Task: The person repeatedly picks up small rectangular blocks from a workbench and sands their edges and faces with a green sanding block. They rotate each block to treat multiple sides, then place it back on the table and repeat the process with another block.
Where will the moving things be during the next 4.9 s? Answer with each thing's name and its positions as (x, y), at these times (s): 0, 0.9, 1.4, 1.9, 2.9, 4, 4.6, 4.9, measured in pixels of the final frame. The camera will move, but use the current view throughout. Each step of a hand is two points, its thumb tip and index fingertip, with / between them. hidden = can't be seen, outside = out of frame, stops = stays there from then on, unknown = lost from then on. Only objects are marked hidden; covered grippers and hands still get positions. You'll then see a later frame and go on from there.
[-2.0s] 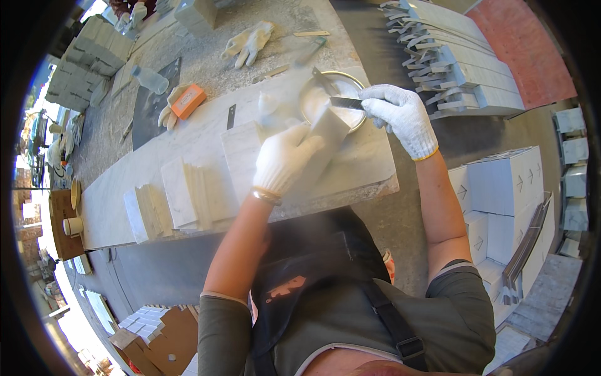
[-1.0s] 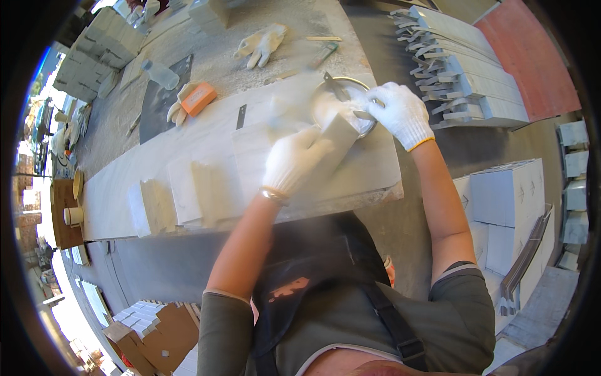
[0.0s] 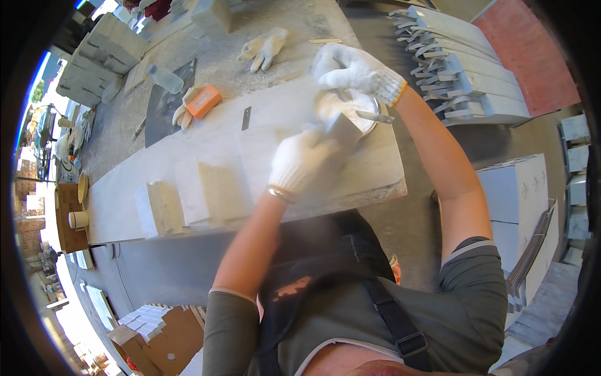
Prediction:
flat metal scraper blade: (374, 117) (374, 117) (374, 117) (374, 117) (374, 117) (374, 117) (367, 114) (360, 108)
small white glue bottle: (324, 75) (370, 111) (371, 110) (370, 110) (369, 109) (296, 96) (290, 99) (290, 99)
right hand: (321, 84)/(316, 74) (374, 122)/(368, 108) (373, 122)/(368, 108) (372, 122)/(368, 107) (373, 121)/(366, 109) (314, 84)/(301, 75) (377, 113)/(376, 106) (368, 105)/(365, 102)

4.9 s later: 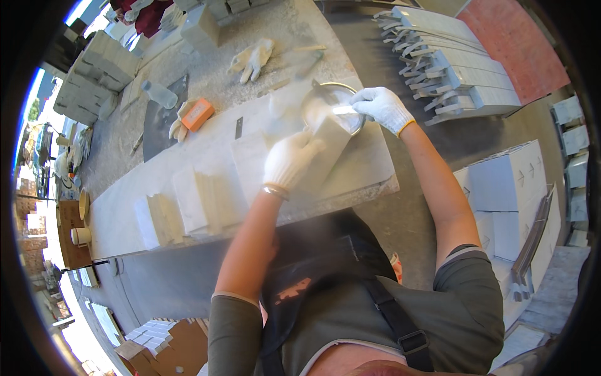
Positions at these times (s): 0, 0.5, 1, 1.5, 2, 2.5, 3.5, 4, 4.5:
white marble tile: (324, 150) (323, 151) (323, 151) (322, 151) (322, 155) (318, 154) (312, 136) (307, 156) (267, 158)
flat metal scraper blade: (346, 110) (343, 106) (343, 106) (345, 104) (348, 120) (338, 115) (353, 100) (369, 128) (345, 160)
left hand: (321, 144)/(313, 149) (321, 144)/(314, 149) (321, 143)/(314, 149) (319, 144)/(313, 149) (321, 141)/(314, 143) (318, 150)/(311, 143) (309, 124)/(316, 134) (300, 135)/(301, 138) (265, 164)/(262, 159)
right hand: (354, 106)/(351, 104) (354, 103)/(349, 101) (354, 104)/(347, 101) (361, 104)/(357, 99) (350, 115)/(347, 113) (348, 110)/(342, 106) (358, 99)/(354, 92) (376, 133)/(376, 120) (355, 169)/(354, 163)

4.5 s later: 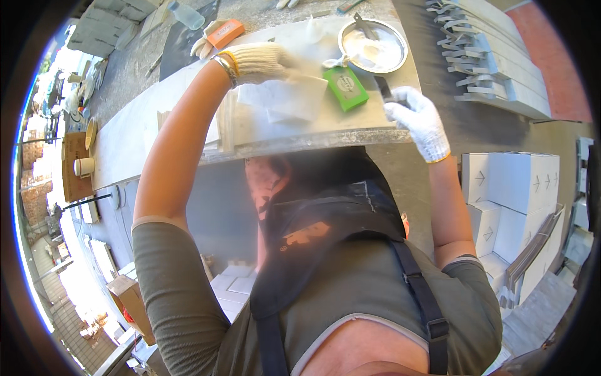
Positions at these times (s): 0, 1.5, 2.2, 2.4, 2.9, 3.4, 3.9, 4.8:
white marble tile: (296, 77) (308, 101) (308, 99) (307, 99) (306, 100) (296, 83) (291, 80) (293, 85)
flat metal scraper blade: (383, 88) (329, 101) (328, 96) (319, 107) (326, 135) (298, 117) (336, 78) (286, 82)
left hand: (293, 82)/(289, 79) (307, 69)/(306, 52) (306, 69)/(306, 53) (307, 69)/(306, 53) (303, 69)/(304, 53) (290, 95)/(304, 58) (276, 87)/(274, 71) (279, 85)/(278, 75)
right hand: (388, 105)/(388, 100) (347, 115)/(340, 97) (346, 110)/(338, 93) (337, 115)/(329, 100) (339, 141)/(332, 133) (316, 120)/(311, 113) (350, 89)/(342, 76) (308, 80)/(293, 72)

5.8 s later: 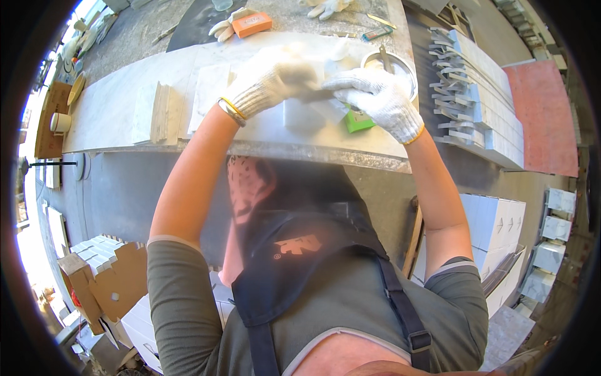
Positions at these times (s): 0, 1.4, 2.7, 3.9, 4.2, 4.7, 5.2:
flat metal scraper blade: (317, 95) (330, 100) (340, 97) (334, 97) (357, 93) (337, 94) (342, 96)
right hand: (343, 99)/(331, 87) (354, 111)/(342, 96) (358, 115)/(354, 93) (342, 113)/(340, 89) (362, 114)/(362, 90) (347, 112)/(343, 90) (352, 121)/(350, 98)

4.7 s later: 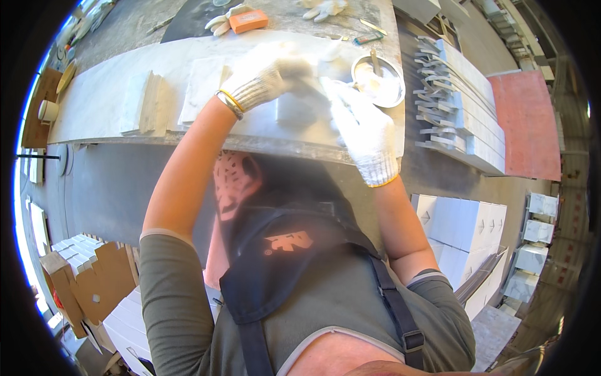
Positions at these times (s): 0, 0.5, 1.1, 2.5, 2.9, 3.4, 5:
white marble tile: (310, 89) (309, 89) (307, 72) (306, 100) (303, 103) (313, 108) (309, 108)
flat metal scraper blade: (331, 90) (336, 93) (313, 136) (311, 120) (350, 113) (332, 91) (329, 111)
left hand: (297, 85)/(303, 73) (295, 84)/(304, 73) (290, 74)/(294, 64) (297, 121)/(295, 83) (300, 128)/(303, 82) (308, 132)/(315, 91) (301, 131)/(311, 91)
right hand: (339, 108)/(336, 87) (344, 117)/(343, 96) (334, 143)/(331, 128) (327, 131)/(326, 115) (360, 128)/(358, 114) (337, 107)/(333, 94) (338, 126)/(332, 112)

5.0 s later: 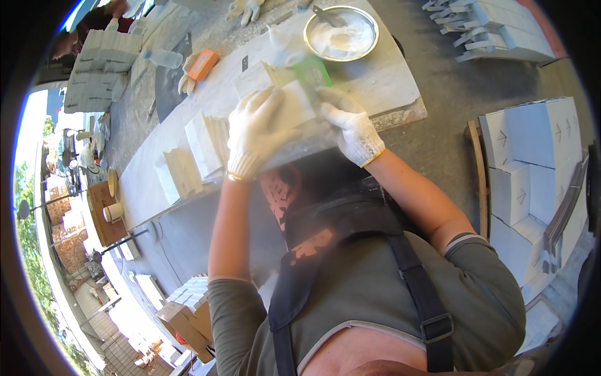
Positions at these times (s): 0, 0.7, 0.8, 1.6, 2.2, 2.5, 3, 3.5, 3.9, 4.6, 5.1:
white marble tile: (286, 109) (287, 110) (287, 111) (285, 108) (287, 106) (275, 115) (281, 110) (264, 96) (290, 113) stops
flat metal scraper blade: (312, 97) (306, 100) (308, 102) (314, 93) (334, 116) (368, 97) (361, 38) (339, 47) (360, 52) stops
green sanding block: (312, 74) (312, 74) (312, 74) (312, 74) (312, 74) (312, 74) (312, 74) (312, 74) (306, 76) (312, 104) (322, 111)
left hand: (294, 133)/(278, 94) (294, 134)/(278, 92) (293, 135)/(278, 92) (297, 132)/(279, 92) (297, 129)/(280, 89) (322, 139)/(305, 91) (300, 137)/(280, 96) (264, 108)/(262, 87) (288, 112)/(288, 91) (284, 101)/(279, 91) (283, 101)/(277, 89)
right hand: (324, 108)/(316, 95) (317, 110)/(308, 97) (317, 114)/(308, 101) (330, 107)/(326, 91) (356, 127)/(347, 119) (387, 109)/(385, 99) (378, 42)/(377, 33) (349, 65)/(331, 53) (322, 105)/(312, 86) (324, 123)/(328, 83) (330, 126)/(335, 84)

